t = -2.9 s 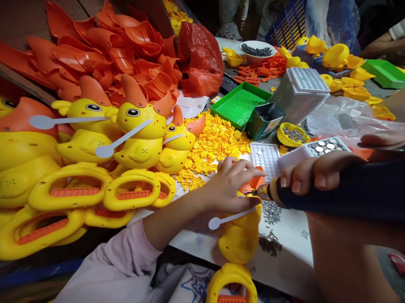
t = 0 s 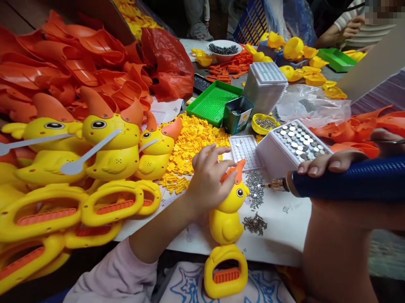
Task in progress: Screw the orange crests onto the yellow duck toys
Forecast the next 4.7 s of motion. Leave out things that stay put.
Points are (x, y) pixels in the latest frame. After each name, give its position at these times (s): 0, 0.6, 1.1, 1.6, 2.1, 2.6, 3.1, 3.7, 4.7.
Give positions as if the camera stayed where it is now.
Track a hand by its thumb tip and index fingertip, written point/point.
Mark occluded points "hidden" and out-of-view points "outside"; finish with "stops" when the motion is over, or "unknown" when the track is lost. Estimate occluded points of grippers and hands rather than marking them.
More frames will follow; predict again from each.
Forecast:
blue electric screwdriver: (348, 181) (381, 192) (380, 189) (364, 189) (363, 188) (352, 159) (302, 156) (294, 163) (302, 184)
left hand: (235, 173)/(237, 168) (264, 191)/(259, 193) (267, 190)/(264, 194) (261, 190)/(256, 193) (260, 189)/(262, 179) (224, 167)/(219, 153) (218, 169)/(218, 157) stops

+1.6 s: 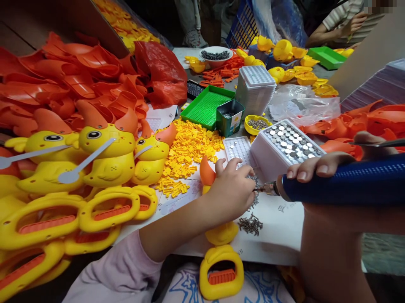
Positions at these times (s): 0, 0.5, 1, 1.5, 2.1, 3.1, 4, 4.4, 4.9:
blue electric screwdriver: (342, 184) (339, 183) (319, 157) (277, 155) (271, 162) (284, 182) (258, 162) (258, 159) (257, 155)
yellow duck toy with orange crest: (221, 227) (221, 228) (220, 222) (218, 222) (216, 223) (216, 222) stops
left hand: (254, 190)/(249, 193) (252, 190)/(253, 180) (217, 169)/(213, 156) (212, 171)/(211, 159) (211, 171)/(210, 159) (209, 171)/(208, 160) (212, 170)/(211, 156) (210, 175)/(213, 156) (213, 186)/(213, 155)
right hand: outside/(366, 146) outside/(357, 143) outside/(324, 116) (313, 135)/(292, 115) (337, 166)/(275, 129) (315, 197)/(264, 162) (296, 146)/(274, 134) unknown

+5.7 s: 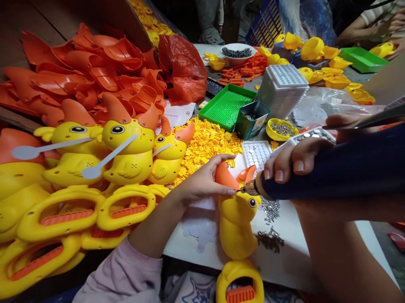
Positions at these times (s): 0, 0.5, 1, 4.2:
left hand: (237, 194)/(235, 157) (236, 193)/(234, 157) (236, 189)/(236, 159) (178, 158)/(193, 159)

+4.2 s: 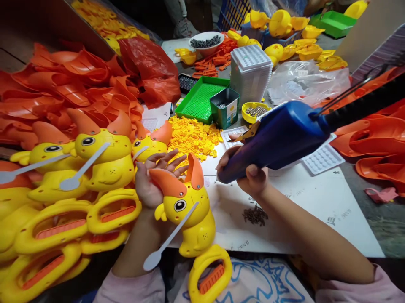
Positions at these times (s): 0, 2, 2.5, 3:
blue electric screwdriver: (278, 141) outside outside (335, 164)
yellow duck toy with orange crest: (195, 231) (280, 225) (207, 230) (205, 227)
right hand: (250, 164)/(228, 160) (378, 143)/(289, 146) outside/(320, 118) unknown

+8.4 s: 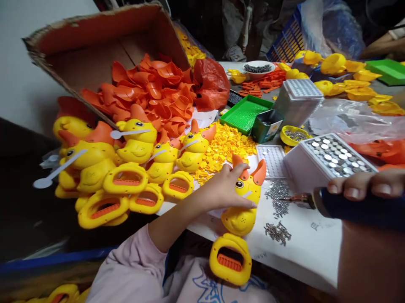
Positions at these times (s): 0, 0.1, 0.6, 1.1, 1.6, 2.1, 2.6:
blue electric screwdriver: hidden hidden (351, 191) (326, 188) (322, 187) (316, 187) (312, 187)
yellow duck toy with orange crest: (239, 215) (245, 223) (235, 222) (242, 226) stops
left hand: (254, 207)/(247, 167) (254, 205)/(248, 171) (256, 178)/(250, 166) (254, 173)/(247, 167) (253, 172)/(247, 167) stops

